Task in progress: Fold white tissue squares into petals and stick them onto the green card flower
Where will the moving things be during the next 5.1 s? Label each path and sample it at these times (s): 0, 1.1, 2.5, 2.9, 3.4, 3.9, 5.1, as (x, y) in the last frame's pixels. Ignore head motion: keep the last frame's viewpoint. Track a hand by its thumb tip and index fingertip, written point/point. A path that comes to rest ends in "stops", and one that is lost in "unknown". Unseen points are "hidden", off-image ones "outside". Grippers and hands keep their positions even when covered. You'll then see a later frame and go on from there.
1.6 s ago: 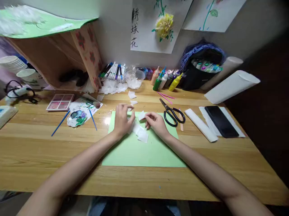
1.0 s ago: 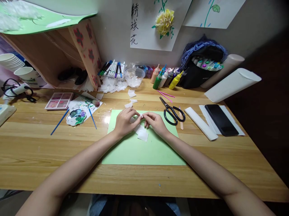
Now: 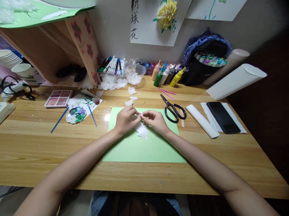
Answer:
left hand: (140, 115)/(139, 116) (136, 109)/(135, 112) (140, 114)/(142, 113) (142, 116)/(140, 115) (140, 115)/(138, 116) (140, 115)/(138, 116) (135, 107)/(133, 111)
right hand: (141, 117)/(141, 116) (144, 113)/(145, 115) (143, 113)/(142, 120) (144, 112)/(147, 123) (142, 119)/(138, 121) (142, 119)/(138, 121) (144, 113)/(145, 119)

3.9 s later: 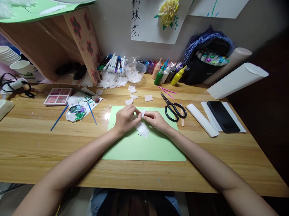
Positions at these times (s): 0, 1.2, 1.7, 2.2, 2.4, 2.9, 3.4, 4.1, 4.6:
white tissue square: (143, 113) (143, 112) (149, 102) stops
white tissue square: (144, 131) (144, 131) (144, 131) (143, 133) (143, 133) (151, 112) (143, 112) stops
thin white tissue layer: hidden (137, 108) (132, 102) stops
left hand: (140, 113)/(139, 115) (136, 105)/(133, 110) (128, 102)/(127, 98) (125, 104)/(127, 102) (126, 104)/(129, 102) (142, 116)/(143, 117) (143, 114)/(140, 113) (141, 112)/(139, 113) (142, 113)/(141, 114)
right hand: (143, 117)/(138, 119) (144, 111)/(145, 117) (149, 107)/(154, 97) (144, 134)/(144, 131) (145, 131)/(145, 131) (150, 111)/(152, 113) (144, 113)/(143, 114) (142, 114)/(142, 117) (143, 113)/(141, 114)

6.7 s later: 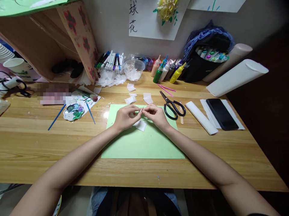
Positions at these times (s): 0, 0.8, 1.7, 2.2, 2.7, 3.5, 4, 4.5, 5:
thin white tissue layer: hidden (131, 102) (123, 100) stops
left hand: (142, 113)/(144, 111) (129, 101)/(130, 104) (141, 112)/(142, 111) (140, 112)/(139, 113) (140, 112)/(139, 113) (142, 112)/(136, 108) (140, 111)/(137, 114) (128, 99)/(126, 104) (141, 112)/(141, 110)
right hand: (142, 112)/(142, 112) (146, 110)/(147, 111) (143, 110)/(144, 111) (143, 110)/(144, 112) (142, 112)/(144, 112) (144, 110)/(146, 111) (143, 110)/(145, 116) (147, 105)/(149, 112) (144, 108)/(144, 115)

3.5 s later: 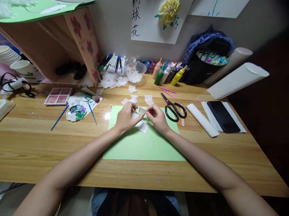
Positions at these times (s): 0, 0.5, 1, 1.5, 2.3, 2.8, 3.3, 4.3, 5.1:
white tissue square: (142, 111) (143, 114) (144, 109) (143, 110) (142, 113) (142, 113) (143, 113) (141, 110) (146, 103)
left hand: (144, 113)/(137, 109) (141, 113)/(139, 116) (129, 101)/(128, 106) (143, 113)/(142, 112) (141, 113)/(140, 115) (143, 116)/(142, 114) (143, 114)/(142, 113) (133, 104)/(133, 107) (126, 103)/(128, 101)
right hand: (146, 112)/(147, 112) (144, 111)/(147, 117) (149, 107)/(150, 114) (145, 110)/(145, 116) (142, 115)/(141, 116) (143, 113)/(143, 115) (143, 113)/(142, 116) (146, 112)/(145, 115) (150, 106)/(149, 107)

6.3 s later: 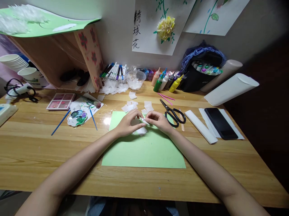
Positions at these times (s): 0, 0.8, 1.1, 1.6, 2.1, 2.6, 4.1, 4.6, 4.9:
left hand: (146, 125)/(143, 121) (142, 119)/(138, 117) (142, 119)/(139, 117) (139, 117)/(138, 118) (141, 117)/(140, 117) (141, 119)/(139, 119) (140, 121)/(138, 122) (140, 119)/(140, 119) (140, 120)/(138, 119)
right hand: (145, 120)/(146, 120) (144, 118)/(148, 117) (144, 118)/(147, 117) (144, 119)/(146, 117) (144, 118)/(140, 120) (145, 117)/(143, 124) (142, 121)/(141, 123) (142, 121)/(140, 120) (142, 121)/(140, 120)

